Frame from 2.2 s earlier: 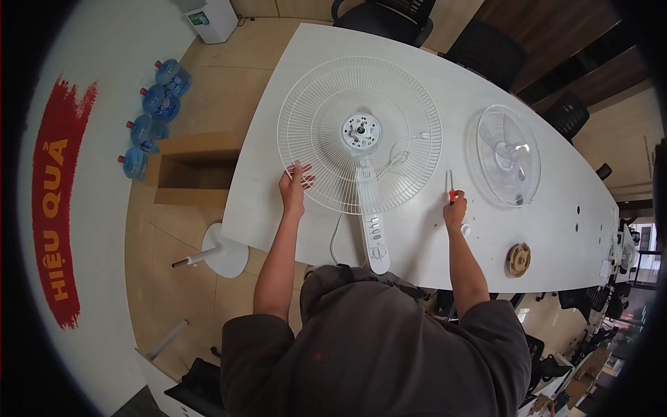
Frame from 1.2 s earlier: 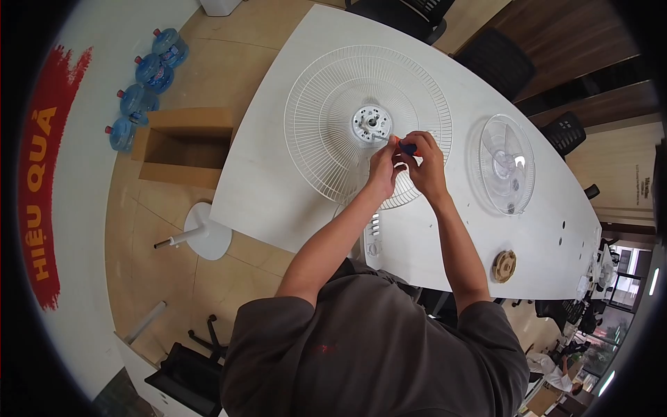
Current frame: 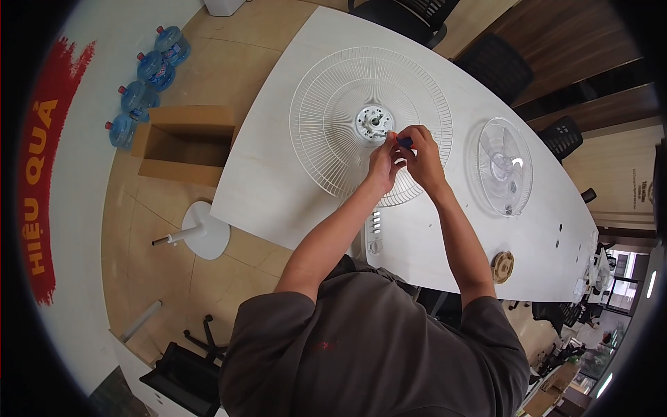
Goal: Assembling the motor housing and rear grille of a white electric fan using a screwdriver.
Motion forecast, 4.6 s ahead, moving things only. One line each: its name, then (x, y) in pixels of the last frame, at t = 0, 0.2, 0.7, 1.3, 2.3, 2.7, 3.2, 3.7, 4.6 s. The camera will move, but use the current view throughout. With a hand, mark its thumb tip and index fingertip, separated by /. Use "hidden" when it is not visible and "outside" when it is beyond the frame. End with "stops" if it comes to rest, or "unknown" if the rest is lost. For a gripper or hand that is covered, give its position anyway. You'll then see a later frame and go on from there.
orange and blue screwdriver: (397, 139) (397, 140) (393, 133) (389, 131) (392, 129) (388, 127) (388, 127) (387, 129) (382, 115)
left hand: (389, 132)/(399, 141) (389, 132)/(400, 140) (384, 127)/(398, 129) (383, 128)/(389, 125) (388, 128)/(398, 126) (380, 127)/(389, 125) (382, 123)/(394, 122) (381, 137)/(386, 132) (385, 126)/(382, 108)
right hand: (404, 150)/(401, 137) (403, 148)/(402, 136) (404, 142)/(396, 132) (394, 138)/(393, 124) (387, 138)/(397, 116) (393, 131)/(401, 117) (390, 136)/(401, 120) (390, 140)/(393, 124) (383, 123)/(381, 103)

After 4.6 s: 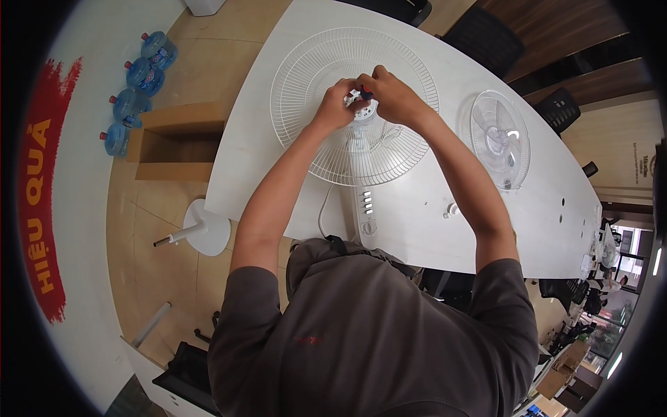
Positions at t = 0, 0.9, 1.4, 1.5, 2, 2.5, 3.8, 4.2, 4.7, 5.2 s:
orange and blue screwdriver: (364, 94) (365, 89) (361, 89) (363, 86) (363, 88) (364, 99) (473, 129) (494, 251) (475, 242) (413, 111)
small metal screw: hidden hidden hidden hidden hidden hidden (403, 130) (417, 170) (429, 213) (429, 213)
left hand: (368, 105)/(363, 87) (369, 102)/(359, 87) (364, 102)/(358, 87) (362, 102)/(359, 85) (362, 102)/(359, 82) (367, 107)/(365, 91) (401, 134)/(399, 134) (415, 210)/(407, 210) (404, 211)/(397, 209) (369, 142)/(366, 143)
right hand: (364, 101)/(361, 81) (361, 98)/(361, 78) (361, 95)/(359, 81) (369, 98)/(367, 79) (360, 104)/(363, 82) (363, 106)/(360, 88) (489, 135)/(493, 129) (505, 260)/(503, 259) (489, 253)/(487, 249) (427, 120)/(434, 103)

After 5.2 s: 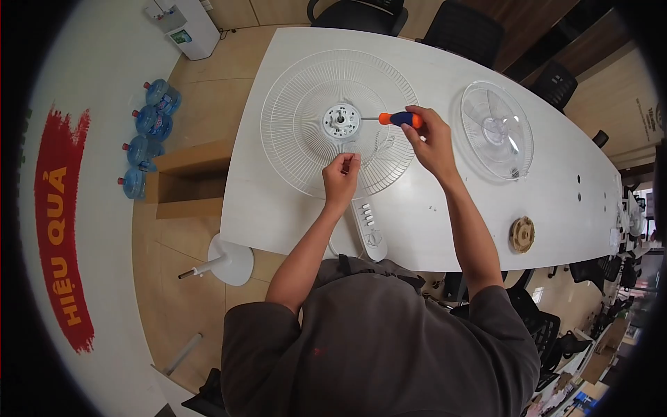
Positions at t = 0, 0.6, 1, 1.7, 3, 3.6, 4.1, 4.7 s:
orange and blue screwdriver: (390, 119) (373, 112) (371, 110) (371, 111) (358, 108) stops
right hand: (405, 124)/(409, 107) (384, 115)/(386, 101) (382, 114)/(383, 99) (381, 114)/(383, 99) (357, 104)/(359, 96) (367, 106)/(373, 94) (361, 109)/(361, 92) (368, 102)/(365, 86)

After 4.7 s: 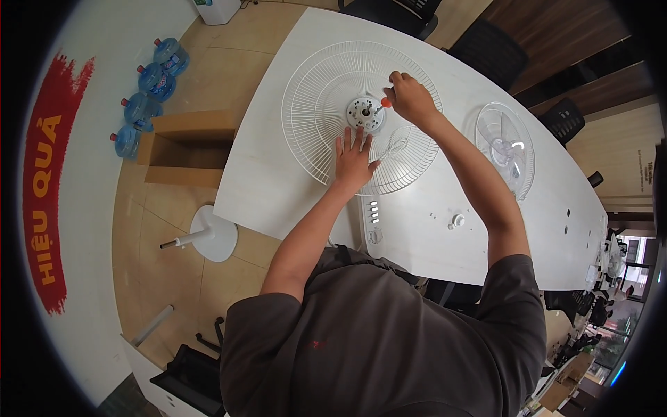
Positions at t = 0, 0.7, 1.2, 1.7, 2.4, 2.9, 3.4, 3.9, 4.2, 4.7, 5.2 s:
right hand: (394, 100)/(394, 84) (390, 97)/(391, 80) (382, 94)/(387, 79) (388, 100)/(393, 85) (385, 99)/(391, 83) (387, 104)/(391, 91) (389, 104)/(393, 91) stops

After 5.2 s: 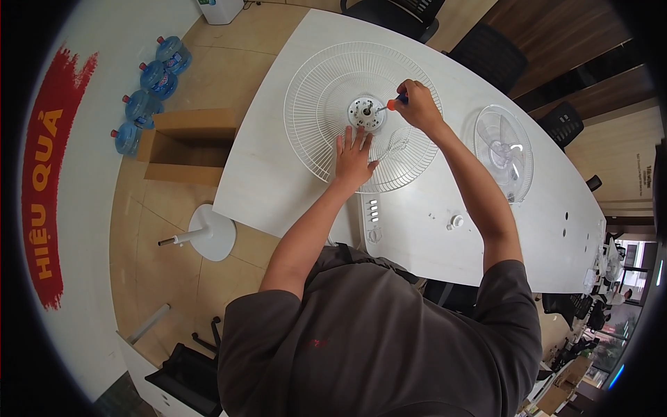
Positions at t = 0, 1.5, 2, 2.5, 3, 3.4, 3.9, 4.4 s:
right hand: (394, 104)/(402, 92) (396, 106)/(403, 94) (396, 106)/(402, 94) (395, 105)/(402, 94) (391, 107)/(389, 91) (386, 104)/(395, 82) stops

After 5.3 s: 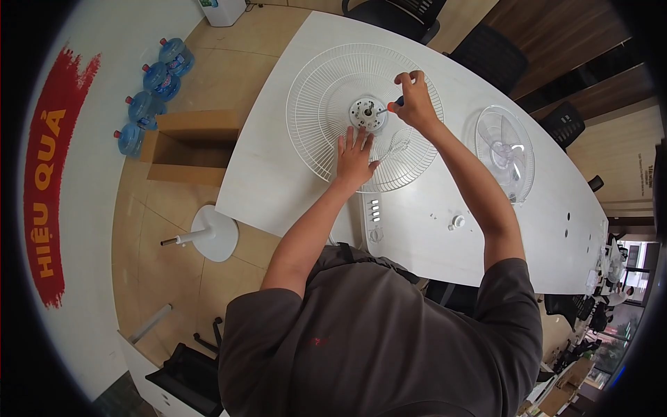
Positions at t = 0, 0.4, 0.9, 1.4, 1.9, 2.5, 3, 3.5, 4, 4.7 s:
orange and blue screwdriver: (394, 105) (394, 104) (393, 102) (393, 102) (423, 120) (500, 234) (468, 274) (476, 194) (403, 96) (386, 96)
small metal screw: hidden hidden hidden hidden hidden (435, 216) (419, 218) hidden hidden hidden
right hand: (392, 104)/(398, 79) (392, 102)/(405, 84) (390, 96)/(399, 79) (392, 104)/(396, 91) (432, 122)/(438, 110) (507, 239)/(512, 240) (472, 279)/(477, 280) (484, 201)/(496, 195) (408, 97)/(419, 87) (391, 96)/(396, 83)

